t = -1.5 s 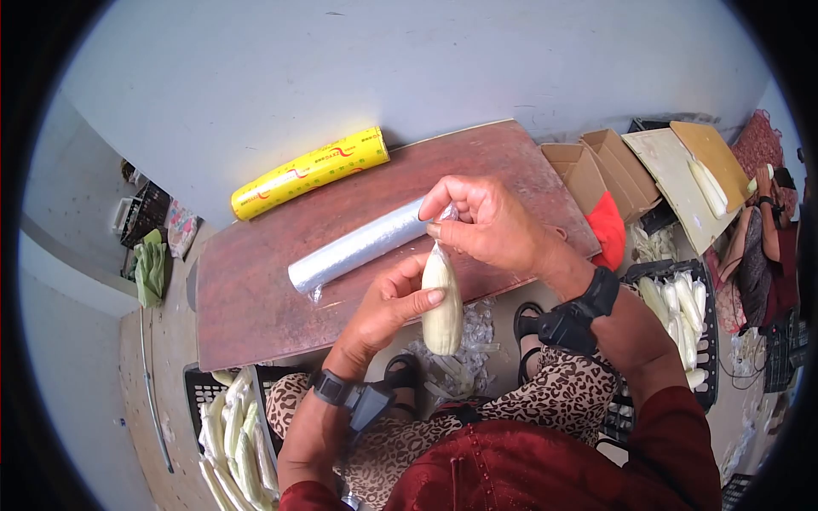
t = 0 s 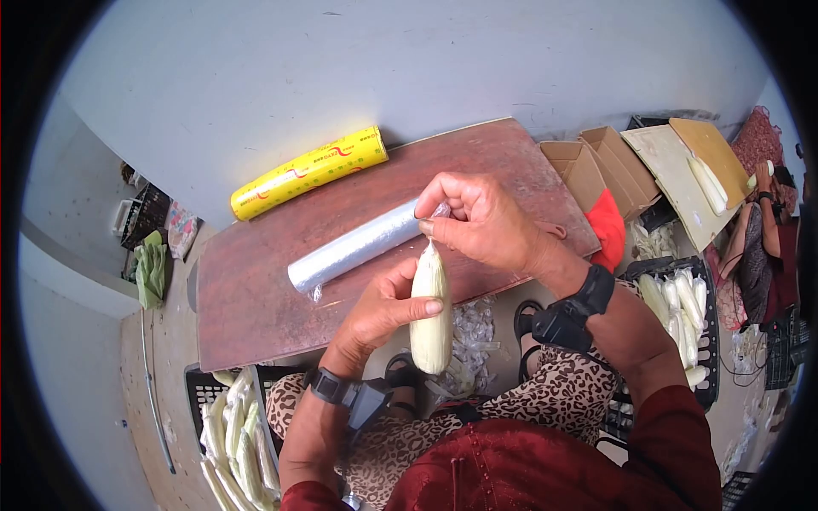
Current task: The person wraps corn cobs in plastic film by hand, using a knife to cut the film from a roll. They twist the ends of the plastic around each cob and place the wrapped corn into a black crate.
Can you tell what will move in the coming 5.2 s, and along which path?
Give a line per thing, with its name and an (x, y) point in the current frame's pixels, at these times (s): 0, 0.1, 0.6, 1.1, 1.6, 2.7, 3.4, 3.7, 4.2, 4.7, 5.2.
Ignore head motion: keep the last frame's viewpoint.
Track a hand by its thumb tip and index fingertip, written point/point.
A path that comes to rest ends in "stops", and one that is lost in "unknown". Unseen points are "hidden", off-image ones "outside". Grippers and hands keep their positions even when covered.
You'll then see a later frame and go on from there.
film-wrapped corn cob: (431, 310) (430, 308) (443, 291) (450, 295) (421, 300) (428, 296) (423, 301) (425, 301) (425, 302) (423, 308) (420, 307)
left hand: (441, 305)/(444, 275) (448, 307)/(445, 275) (427, 279)/(441, 255) (451, 301)/(446, 261) (438, 285)/(440, 266) (415, 265)/(443, 262) (440, 287)/(442, 273) (427, 276)/(443, 277) (430, 281)/(440, 274) (446, 294)/(442, 280) (447, 292)/(438, 287)
right hand: (424, 222)/(422, 218) (420, 229)/(418, 224) (426, 218)/(426, 215) (421, 241)/(416, 233) (420, 216)/(419, 210) (425, 202)/(423, 192) (425, 206)/(423, 193) (429, 203)/(428, 189) (434, 195)/(433, 187) (432, 203)/(434, 193) (437, 197)/(440, 187)

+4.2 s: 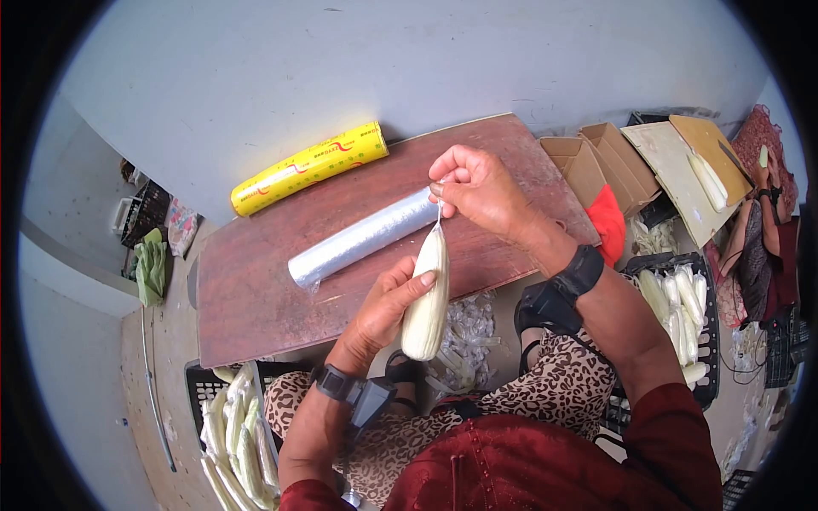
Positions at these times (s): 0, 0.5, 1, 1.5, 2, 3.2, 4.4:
film-wrapped corn cob: (426, 294) (423, 300) (420, 300) (416, 298) (430, 300) (423, 342) (418, 353)
knife with orange handle: (554, 225) (554, 225) (554, 225) (554, 225) (554, 225) (554, 225) (503, 223)
left hand: (431, 274)/(440, 267) (447, 286)/(443, 273) (447, 285)/(438, 280) (446, 285)/(427, 282) (443, 285)/(444, 283) (445, 341)/(412, 298) (436, 346)/(420, 301)
right hand: (434, 188)/(433, 180) (432, 195)/(434, 186) (437, 190)/(441, 181) (439, 183)/(442, 175) (433, 191)/(436, 185) (431, 268)/(419, 264) (521, 219)/(523, 209)

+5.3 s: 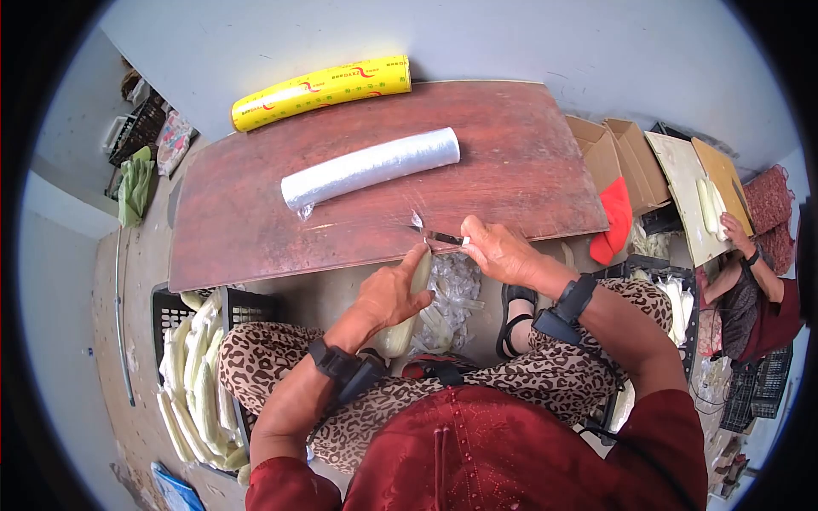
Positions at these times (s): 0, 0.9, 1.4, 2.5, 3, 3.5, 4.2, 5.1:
film-wrapped corn cob: (409, 301) (410, 302) (408, 304) (404, 310) (398, 310) (401, 312) (408, 326) (430, 310)
knife with orange handle: (460, 241) (453, 242) (450, 241) (431, 243) (464, 255) (442, 249) (480, 224) (505, 196)
left hand: (427, 297)/(418, 245) (427, 298)/(419, 245) (427, 297)/(420, 243) (423, 306)/(422, 250) (420, 307)/(421, 250) (422, 309)/(422, 252) (423, 329)/(432, 275) (453, 325)/(452, 282)
right hand: (467, 246)/(474, 232) (462, 248)/(466, 236) (458, 250)/(467, 238) (458, 255)/(452, 242) (475, 267)/(484, 256) (453, 260)/(462, 251) (486, 227)/(488, 213) (518, 200)/(515, 180)

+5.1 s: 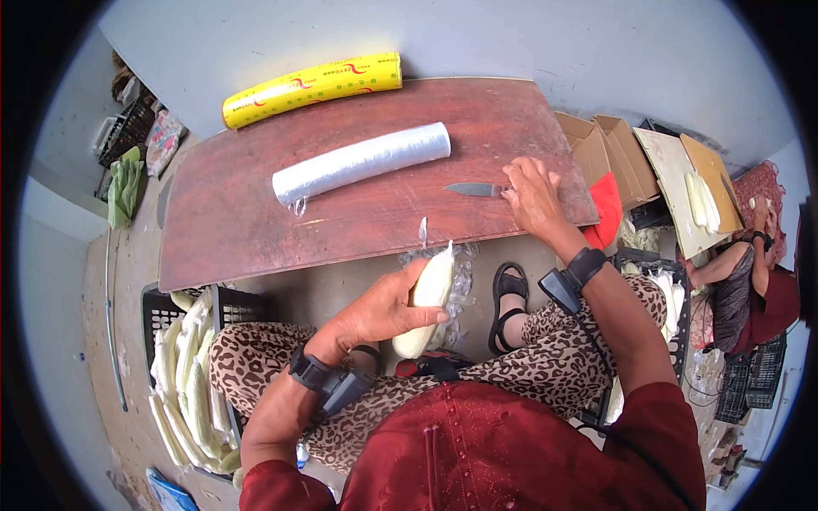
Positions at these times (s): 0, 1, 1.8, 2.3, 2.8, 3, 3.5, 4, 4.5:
film-wrapped corn cob: (424, 301) (434, 286) (438, 248) (428, 239) (389, 232) (384, 228) (392, 232) (394, 227) (385, 223)
knife with orange handle: (496, 190) (519, 196) stops
left hand: (448, 316)/(446, 273) (458, 297)/(454, 264) (442, 278)/(433, 231) (427, 262)/(415, 231) (405, 235)/(397, 202) (400, 230)/(392, 192) (407, 231)/(394, 212) (410, 235)/(393, 208) (397, 224)/(389, 193)
right hand: (509, 194)/(506, 173) (448, 218)/(436, 224) (447, 213)/(456, 217) (450, 199)/(457, 192) (453, 181)/(457, 170) (451, 178)/(458, 171) (444, 165)/(459, 166) (452, 166)/(451, 164) (450, 166)/(459, 170)

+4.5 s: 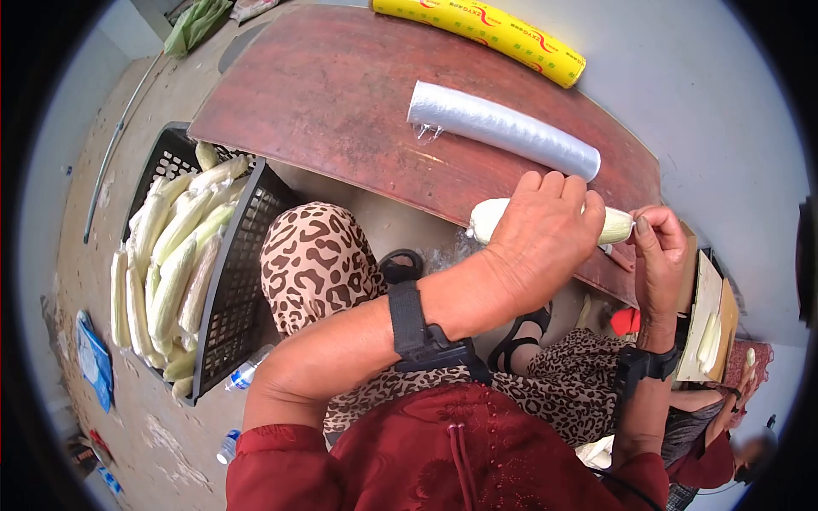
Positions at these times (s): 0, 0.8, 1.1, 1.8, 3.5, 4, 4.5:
film-wrapped corn cob: (551, 222) (549, 218) (558, 220) (633, 220) hidden hidden hidden
left hand: (571, 235)/(585, 203) (569, 233)/(586, 197) (578, 235)/(594, 199) (620, 261)/(631, 211) unknown
right hand: (639, 219)/(639, 225) (638, 218)/(650, 206) (645, 220)/(647, 213) (627, 225)/(653, 189) unknown

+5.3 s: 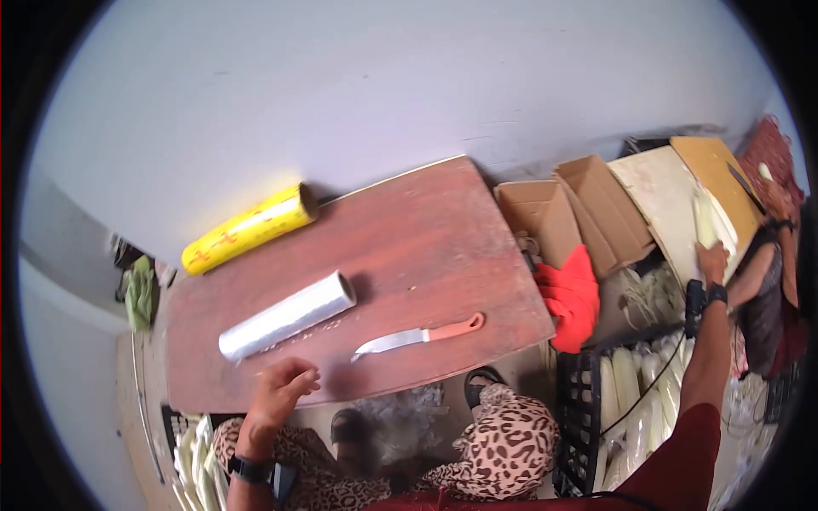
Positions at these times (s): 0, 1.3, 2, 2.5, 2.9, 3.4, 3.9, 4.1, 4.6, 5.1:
pale husked corn cob: (704, 221) (270, 401) (233, 358) (260, 318) (278, 309) (287, 292) (282, 277) (281, 272) (305, 277) (311, 300)
roll of clear plastic film: (286, 316) (286, 316) (286, 316) (286, 316) (281, 317) (281, 315) (280, 308) (277, 308) (278, 302) (281, 299)
left hand: (313, 373)/(316, 375) (295, 406)/(267, 373) (308, 412)/(301, 392) (214, 359)/(252, 362) (242, 359)/(248, 362) (245, 372)/(249, 378) (243, 378)/(244, 380) (245, 379)/(243, 376) stops
right hand: (699, 245)/(719, 243) (277, 427)/(274, 376) (214, 415)/(218, 386) (264, 353)/(274, 308) (283, 344)/(290, 295) (281, 317)/(299, 287) (273, 302)/(290, 273) (272, 295)/(288, 270) (304, 302)/(315, 274) (317, 324)/(322, 300)

